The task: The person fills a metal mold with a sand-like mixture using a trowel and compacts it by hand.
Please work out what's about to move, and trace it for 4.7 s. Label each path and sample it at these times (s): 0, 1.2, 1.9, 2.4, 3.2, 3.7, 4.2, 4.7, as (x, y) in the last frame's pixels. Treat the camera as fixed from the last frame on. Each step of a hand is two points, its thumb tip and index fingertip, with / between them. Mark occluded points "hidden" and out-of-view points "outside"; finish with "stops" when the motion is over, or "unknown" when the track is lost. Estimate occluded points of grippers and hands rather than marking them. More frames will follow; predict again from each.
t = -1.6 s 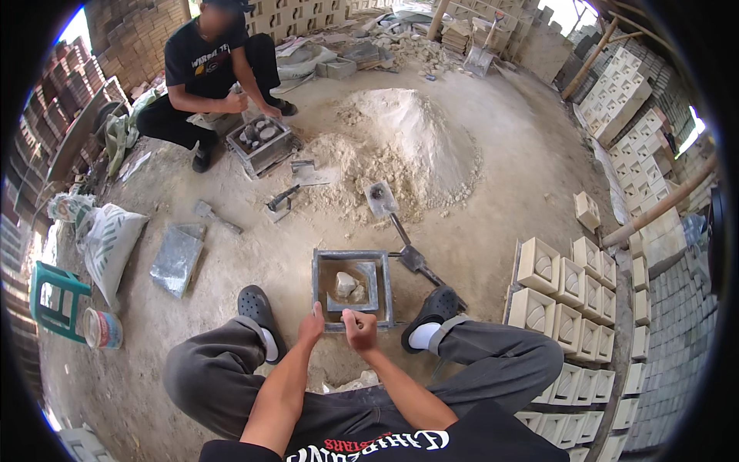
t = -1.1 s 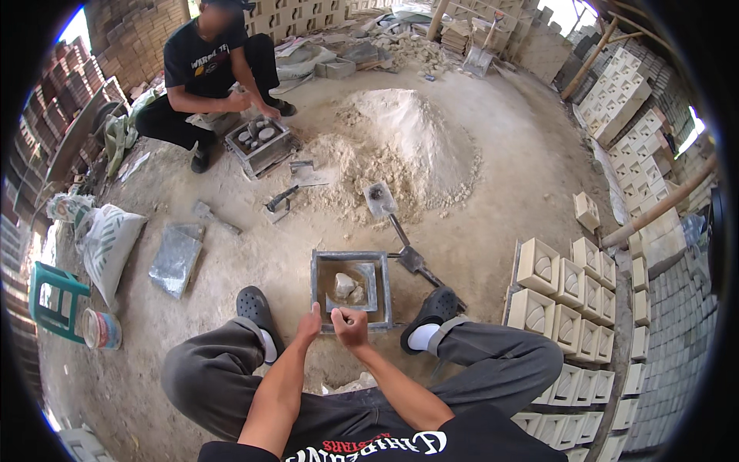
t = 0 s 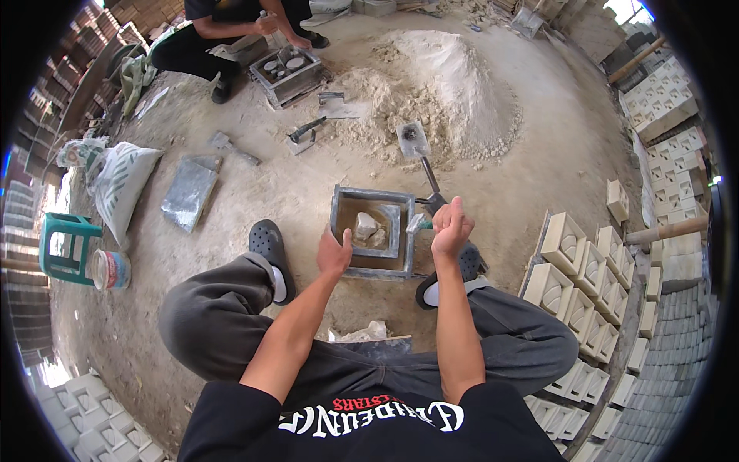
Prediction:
metal scoop trowel with dark handle: (418, 151) (418, 151) (418, 151) (418, 151) (414, 144) (414, 117) (408, 123) (393, 136)
green-handled metal tamper: (423, 223) (415, 202) (454, 200) (442, 233) (429, 217) stops
right hand: (458, 200)/(448, 227) (413, 196)/(419, 220) (518, 197)/(506, 215) (489, 242)/(484, 241) (423, 188)/(433, 187) (417, 156)/(425, 152) (411, 162)/(418, 155) (409, 157)/(408, 165)

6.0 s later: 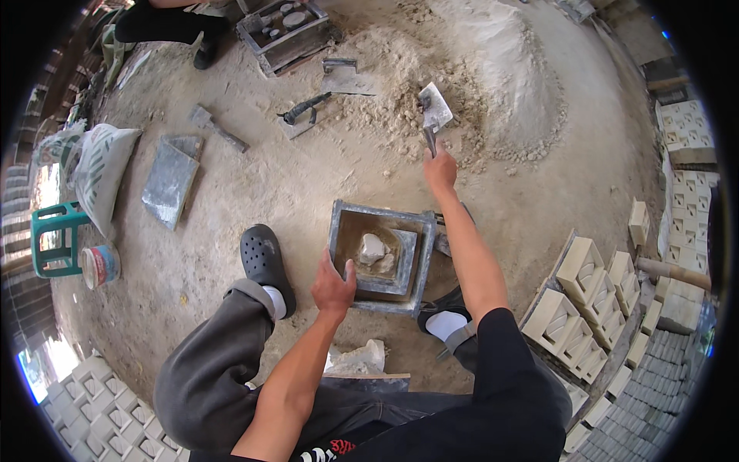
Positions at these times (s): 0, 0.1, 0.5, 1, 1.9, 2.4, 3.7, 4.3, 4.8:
metal scoop trowel with dark handle: (433, 118) (435, 112) (427, 124) (445, 139) (440, 130) (440, 150) (365, 302) (361, 311) (358, 326)
left hand: (350, 264)/(325, 248) (349, 264)/(324, 248) (350, 265)/(325, 250) (350, 263)/(325, 247) (351, 263)/(326, 248) (351, 257)/(327, 243) (325, 212)/(343, 199) (324, 215)/(344, 204) (319, 240)/(337, 228)
right hand: (429, 149)/(440, 139) (428, 149)/(439, 139) (432, 166)/(442, 151) (444, 164)/(450, 160) (451, 148)/(447, 151) (458, 161)/(455, 163) (433, 268)/(432, 263) (433, 272)/(432, 266) (428, 284)/(426, 275)

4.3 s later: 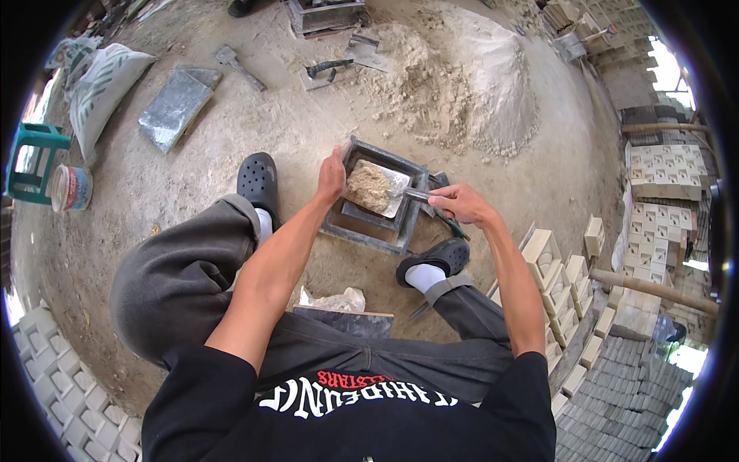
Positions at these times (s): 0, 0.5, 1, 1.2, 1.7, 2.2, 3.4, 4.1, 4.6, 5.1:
metal scoop trowel with dark handle: (390, 192) (383, 203) (383, 201) (385, 194) (405, 185) (416, 194) (426, 105) (447, 191) (416, 207) (417, 203)
left hand: (336, 146)/(350, 146) (322, 172)/(336, 170) (329, 177)/(335, 174) (330, 175)/(336, 166) (340, 175)/(341, 163) (350, 183)/(344, 165) (363, 197)/(359, 162) (389, 152)/(389, 136) (418, 149)/(412, 160) (418, 150)/(402, 161)
right hand: (431, 201)/(427, 201) (425, 212)/(421, 209) (420, 207)/(418, 206) (423, 201)/(422, 203) (446, 193)/(446, 199) (461, 196)/(460, 211) (432, 111)/(428, 120) (474, 225)/(466, 224) (445, 236)/(436, 238) (445, 225)/(436, 230)

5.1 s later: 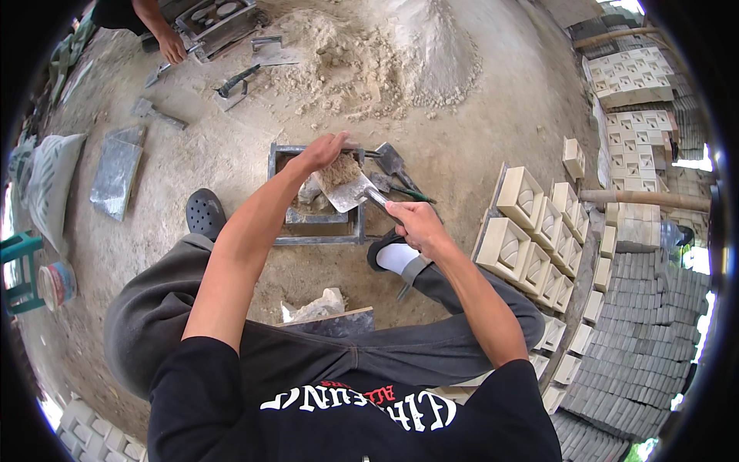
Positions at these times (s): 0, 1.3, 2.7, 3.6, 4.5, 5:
metal scoop trowel with dark handle: (354, 189) (365, 206) (374, 225) (345, 95) (404, 141) (397, 218)
left hand: (346, 132)/(337, 148) (324, 157)/(329, 151) (337, 161)/(334, 140) (312, 182)/(310, 149) (314, 164)/(310, 142) (357, 205)/(352, 182)
right hand: (391, 204)/(385, 210) (398, 217)/(398, 228) (404, 253)/(405, 248) (358, 103)/(357, 114) (441, 168)/(436, 169) (435, 235)/(432, 226)

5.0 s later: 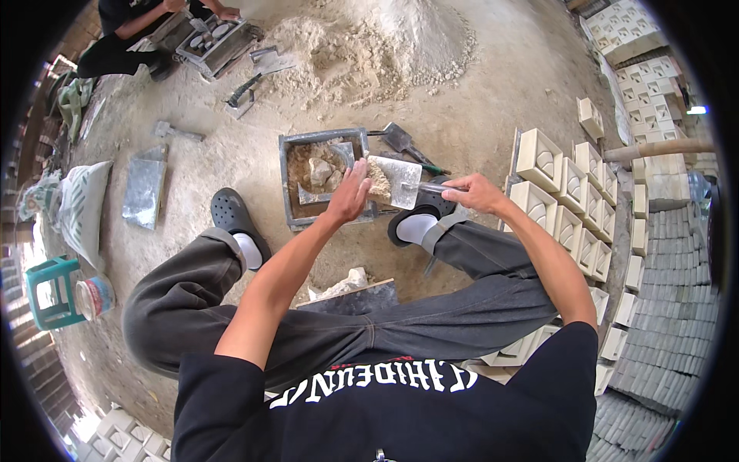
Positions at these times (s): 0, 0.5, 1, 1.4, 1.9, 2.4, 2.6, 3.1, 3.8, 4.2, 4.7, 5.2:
metal scoop trowel with dark handle: (404, 185) (395, 181) (389, 174) (395, 163) (403, 151) (424, 139) (410, 117) (374, 77) (380, 80) (351, 147) (339, 182) (342, 189)
left hand: (366, 180)/(359, 160) (350, 199)/(344, 171) (354, 205)/(350, 175) (386, 243)/(398, 216) (381, 218)/(373, 182) (382, 179)/(369, 147) (379, 188)/(364, 153) (376, 194)/(367, 164) (326, 167)/(316, 149) (261, 211)/(272, 215) (296, 208)/(318, 199) (282, 215)/(316, 209)
right hand: (444, 195)/(442, 189) (430, 187)/(428, 180) (410, 176)/(418, 173) (418, 172)/(430, 170) (432, 166)/(439, 167) (452, 155)/(457, 153) (435, 134)/(441, 133) (383, 84)/(384, 92) (406, 95)/(406, 100) (398, 153)/(395, 149) (391, 190)/(387, 176) (395, 198)/(385, 182)

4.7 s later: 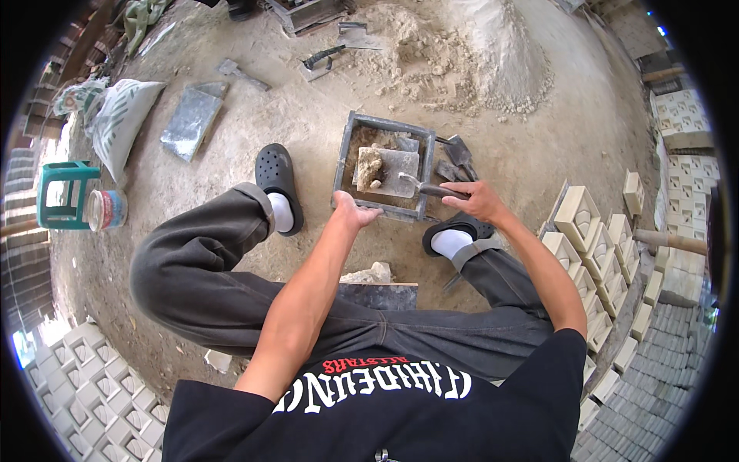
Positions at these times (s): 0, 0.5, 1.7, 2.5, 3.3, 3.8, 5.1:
metal scoop trowel with dark handle: (401, 177) (402, 184) (428, 172) (437, 65) (456, 113) (416, 161) (464, 155)
left hand: (347, 187)/(369, 186) (332, 188)/(365, 195) (359, 206)/(369, 176) (376, 183)/(368, 149) (381, 184)/(366, 140) (379, 195)/(356, 144) (417, 237)/(420, 195)
right hand: (447, 201)/(446, 187) (448, 210)/(444, 193) (472, 208)/(470, 193) (441, 73)/(439, 81) (487, 137)/(484, 136) (459, 186)/(458, 173) (501, 197)/(502, 182)

